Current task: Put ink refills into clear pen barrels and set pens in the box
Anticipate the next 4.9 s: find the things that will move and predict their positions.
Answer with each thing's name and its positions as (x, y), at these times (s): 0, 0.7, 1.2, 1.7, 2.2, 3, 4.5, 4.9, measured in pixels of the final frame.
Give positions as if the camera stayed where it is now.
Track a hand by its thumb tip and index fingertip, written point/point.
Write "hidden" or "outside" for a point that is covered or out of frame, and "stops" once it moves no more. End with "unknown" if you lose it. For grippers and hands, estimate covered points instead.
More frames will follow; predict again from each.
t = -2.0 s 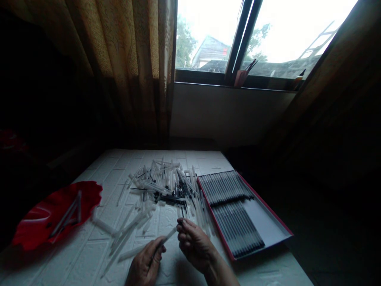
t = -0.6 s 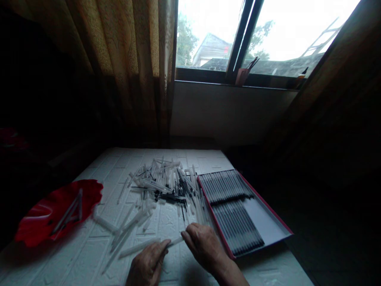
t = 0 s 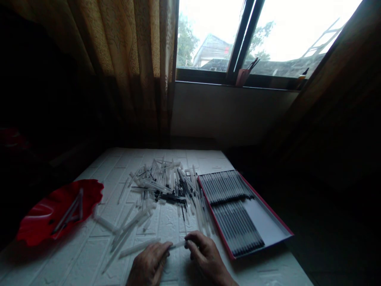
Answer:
clear pen with black refill: (176, 245) (177, 247) (178, 251) (178, 248) (178, 248) (178, 247) (182, 245) (180, 252)
right hand: (187, 241)/(185, 244) (191, 246)/(188, 243) (191, 243)/(196, 258) (193, 247)/(191, 248) (193, 245)/(191, 251) (193, 246)/(190, 245) (198, 237)/(196, 244) (190, 252)/(186, 248)

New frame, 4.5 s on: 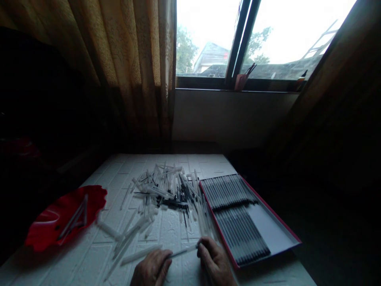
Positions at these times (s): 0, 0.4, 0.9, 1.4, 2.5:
clear pen with black refill: (183, 252) (182, 260) (186, 249) (188, 246) outside
clear pen cap: hidden hidden hidden (162, 239) (182, 284)
left hand: (169, 265)/(172, 254) (172, 265)/(174, 260) (146, 234)/(149, 230) (160, 242)/(163, 238) outside/(183, 283)
right hand: (200, 244)/(198, 251) (192, 260)/(188, 256) (195, 252)/(191, 251) (197, 249)/(192, 245) outside

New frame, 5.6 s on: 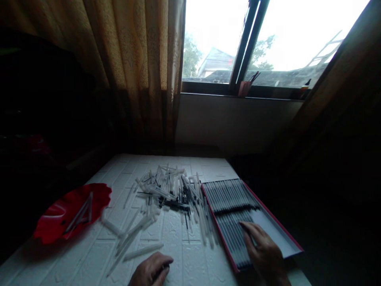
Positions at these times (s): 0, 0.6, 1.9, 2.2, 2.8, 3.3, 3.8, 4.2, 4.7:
clear pen with black refill: (248, 233) (260, 235) stops
left hand: (167, 268)/(172, 265) (141, 235)/(146, 229) (179, 213)/(180, 216) (182, 235)/(187, 235) (170, 246)/(175, 247) (172, 248)/(175, 250) (145, 235)/(147, 230) (146, 236)/(149, 232) (161, 232)/(165, 226)
right hand: (244, 231)/(238, 222) (186, 260)/(179, 259) (190, 252)/(182, 248) (190, 249)/(188, 237) (200, 237)/(194, 241) (195, 243)/(191, 243) (200, 238)/(196, 238) stops

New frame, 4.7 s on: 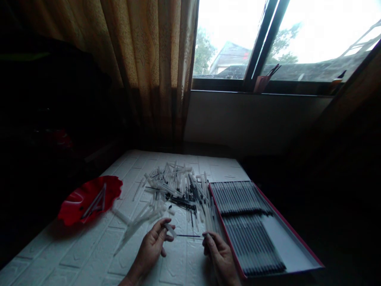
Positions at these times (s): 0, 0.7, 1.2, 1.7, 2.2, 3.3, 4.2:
clear pen barrel: (169, 230) (166, 236) (164, 240) (182, 245) (167, 226) (157, 221) (162, 220)
bunch of black refills and plugs: (182, 203) (182, 203) (182, 203) (182, 203) (182, 203) (173, 197) (190, 231)
left hand: (166, 226)/(171, 221) (162, 237)/(164, 235) (153, 239)/(160, 241) (174, 249)/(179, 245) (167, 229)/(171, 227) (158, 225)/(163, 222) (162, 225)/(165, 224)
right hand: (207, 236)/(203, 235) (213, 234)/(209, 234) (209, 236)/(204, 237) (190, 251)/(187, 235) (184, 208)/(179, 196) (168, 195)/(166, 194) (198, 252)/(190, 244)

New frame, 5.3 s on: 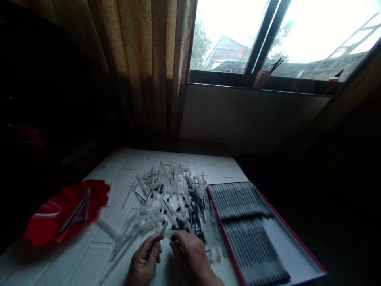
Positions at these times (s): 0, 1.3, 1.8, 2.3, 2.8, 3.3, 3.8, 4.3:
clear pen barrel: (160, 235) (183, 259) (183, 259) (185, 263) stops
small black end plug: (173, 238) (197, 254) (195, 255) (197, 260) stops
left hand: (160, 243)/(163, 236) (175, 266)/(184, 255) (176, 265)/(184, 258) stops
right hand: (173, 242)/(172, 243) (201, 261)/(197, 255) (199, 261)/(195, 255) (198, 257)/(198, 274) (202, 258)/(195, 256) (200, 261)/(196, 263) (202, 259)/(197, 270) (200, 264)/(197, 267)

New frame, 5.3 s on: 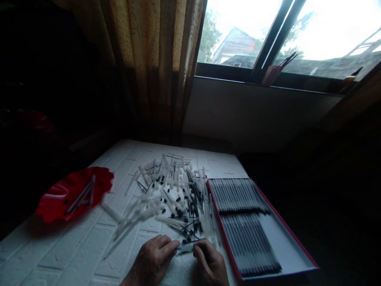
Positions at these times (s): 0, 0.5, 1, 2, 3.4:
clear pen barrel: (185, 248) (185, 247) (188, 250) hidden (190, 265)
clear pen cap: hidden hidden hidden (142, 207) (178, 261)
left hand: (174, 251)/(181, 245) (174, 251)/(180, 247) (172, 247)/(175, 244) (143, 207)/(143, 206) (173, 263)/(179, 261)

